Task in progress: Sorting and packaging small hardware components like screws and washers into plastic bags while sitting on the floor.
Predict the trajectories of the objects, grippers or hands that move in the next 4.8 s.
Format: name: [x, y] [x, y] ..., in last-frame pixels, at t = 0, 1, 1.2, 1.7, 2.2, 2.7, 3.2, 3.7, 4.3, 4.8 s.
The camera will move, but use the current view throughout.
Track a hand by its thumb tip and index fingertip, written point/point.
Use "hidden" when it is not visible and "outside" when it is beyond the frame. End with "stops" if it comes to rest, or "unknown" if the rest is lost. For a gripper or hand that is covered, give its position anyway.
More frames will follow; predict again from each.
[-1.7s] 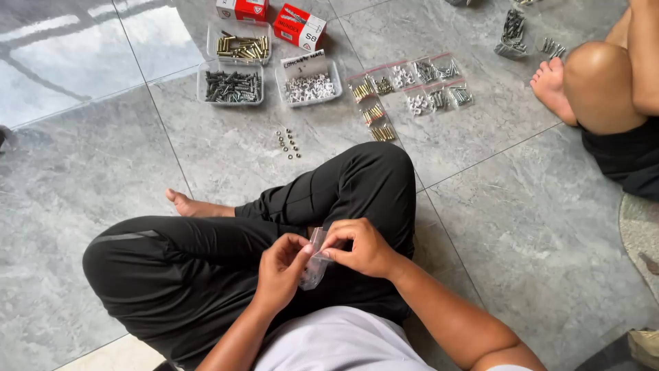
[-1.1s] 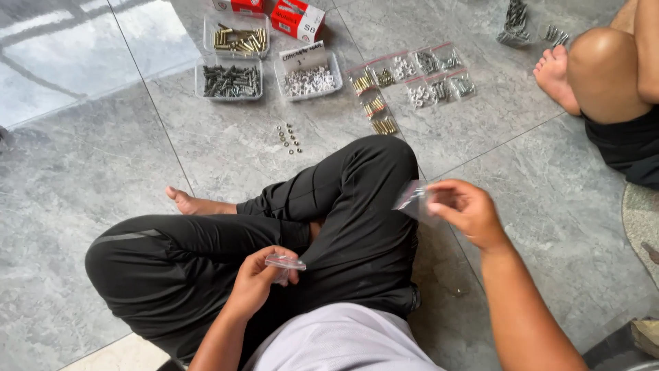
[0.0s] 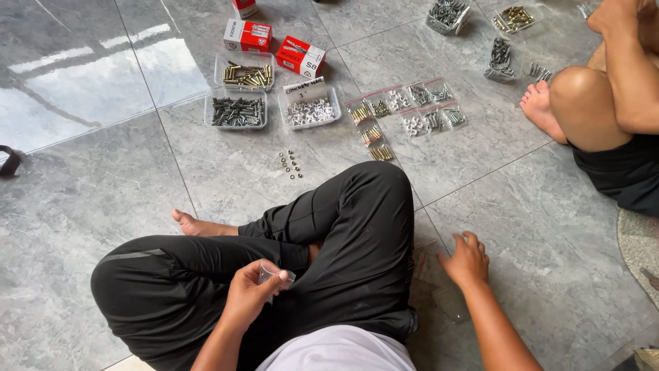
clear zip bag with red seal: [276, 277] [286, 299] [287, 301] [283, 283] [266, 281] [270, 269] [268, 260] [240, 216] [243, 202] [240, 200]
left hand: [285, 275]/[282, 279] [287, 280]/[303, 295] [288, 282]/[303, 300] [296, 304]/[293, 294] [277, 289]/[279, 293] [282, 279]/[270, 277] [279, 274]/[270, 274] [257, 230]/[250, 226] [259, 212]/[254, 207] [257, 205]/[248, 202]
right hand: [440, 256]/[456, 235] [302, 290]/[297, 278] [302, 299]/[305, 293] [296, 290]/[289, 292] [280, 286]/[273, 286] [272, 275]/[271, 275] [255, 276]/[268, 272] [228, 224]/[246, 219] [239, 207]/[245, 205] [290, 165]/[294, 157]

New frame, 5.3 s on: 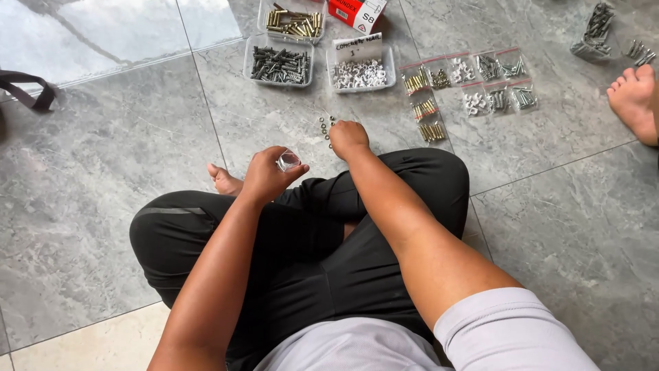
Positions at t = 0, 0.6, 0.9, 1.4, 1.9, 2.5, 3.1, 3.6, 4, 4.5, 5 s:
small metal nut: [322, 154] [291, 161] hidden hidden hidden hidden hidden hidden hidden hidden hidden
small metal nut: [331, 145] [331, 145] [331, 145] hidden hidden hidden hidden [296, 160] hidden hidden hidden
left hand: [306, 171]/[295, 164] [305, 173]/[291, 166] [301, 169]/[291, 165] [290, 150]/[302, 148] [290, 150]/[305, 148] [291, 149]/[305, 149] [291, 149]/[304, 149] [304, 175]/[295, 175] [303, 178]/[295, 172] [302, 169]/[303, 169] [289, 169]/[300, 161]
right hand: [340, 135]/[340, 141] [295, 163]/[291, 159] [318, 121]/[317, 119] [334, 137]/[336, 145] [334, 143]/[336, 149] [333, 143]/[335, 148] [332, 151]/[333, 153] [297, 161]/[297, 157] [298, 171]/[295, 167] [302, 157]/[297, 156] [305, 141]/[301, 137]

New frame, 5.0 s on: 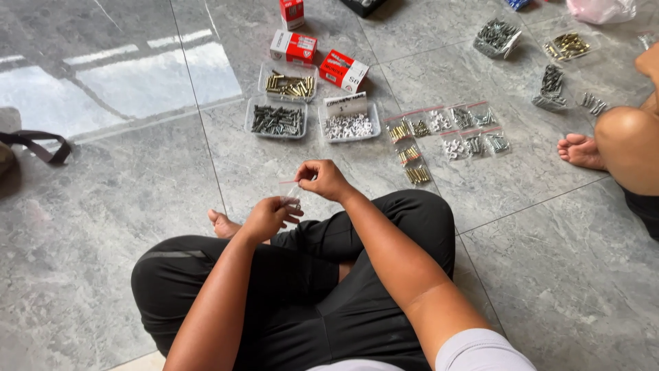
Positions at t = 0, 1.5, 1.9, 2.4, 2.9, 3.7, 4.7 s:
clear zip bag with red seal: [290, 195] [288, 191] [292, 196] [295, 202] stops
left hand: [287, 210]/[297, 203] [295, 210]/[297, 203] [300, 219]/[296, 211] [301, 217]/[303, 214] [300, 217]/[301, 218] [309, 211]/[302, 215] [298, 202]/[303, 202]
right hand: [301, 184]/[298, 180] [315, 164]/[311, 160] [299, 179]/[297, 175] [298, 189]/[296, 184] [298, 197]/[296, 192] [294, 200]/[297, 199] [299, 190]/[296, 188]

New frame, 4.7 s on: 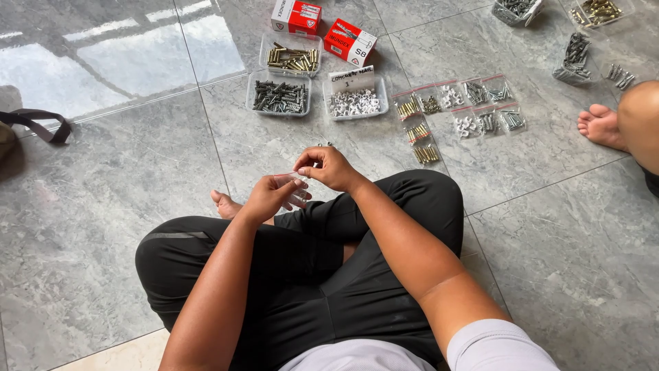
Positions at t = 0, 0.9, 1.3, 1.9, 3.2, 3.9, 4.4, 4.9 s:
small metal nut: [322, 162] [322, 162] [322, 162] hidden [291, 176] hidden hidden hidden
left hand: [299, 183]/[305, 184] [300, 180]/[306, 193] [301, 191]/[301, 187] [297, 183]/[299, 188] [301, 188]/[301, 196] [293, 177]/[303, 185] [283, 177]/[301, 182] [291, 187]/[301, 183]
right hand: [300, 172]/[297, 169] [299, 172]/[297, 169] [331, 135]/[328, 130] [331, 162]/[327, 169] [294, 177]/[294, 174] [303, 145]/[299, 151] [332, 160]/[331, 155] [338, 158]/[337, 161]

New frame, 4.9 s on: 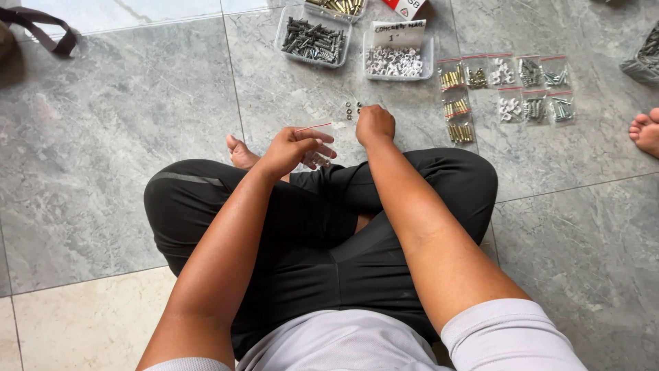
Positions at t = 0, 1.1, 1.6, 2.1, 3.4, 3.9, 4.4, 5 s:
small metal nut: [349, 117] hidden hidden hidden hidden hidden hidden [325, 117]
left hand: [319, 144]/[330, 141] [330, 144]/[326, 153] [331, 139]/[328, 156] [331, 130]/[327, 149] [317, 125]/[331, 123] [331, 162]/[334, 140] [329, 162]/[332, 139] [324, 131]/[331, 137]
right hand: [368, 120]/[365, 123] [324, 140]/[321, 134] [330, 133]/[322, 131] [327, 137]/[323, 131] [353, 121]/[352, 123] [354, 116]/[354, 125] [362, 119]/[361, 126] [330, 119]/[329, 112]

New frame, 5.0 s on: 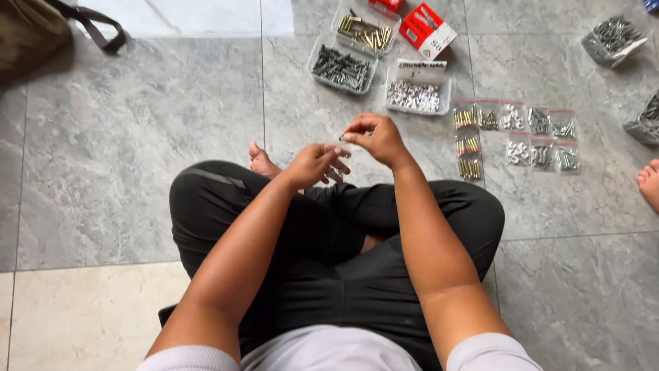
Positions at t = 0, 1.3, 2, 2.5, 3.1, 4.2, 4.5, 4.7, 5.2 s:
small metal nut: hidden [375, 137] hidden hidden [366, 140] [358, 141] [341, 141] [338, 142] hidden
right hand: [346, 140]/[346, 134] [377, 143]/[375, 135] [342, 141]/[341, 135] [342, 152]/[341, 147] [366, 145]/[361, 139] [361, 139]/[360, 138] [342, 143]/[343, 135] [339, 143]/[337, 138] [346, 131]/[339, 139]

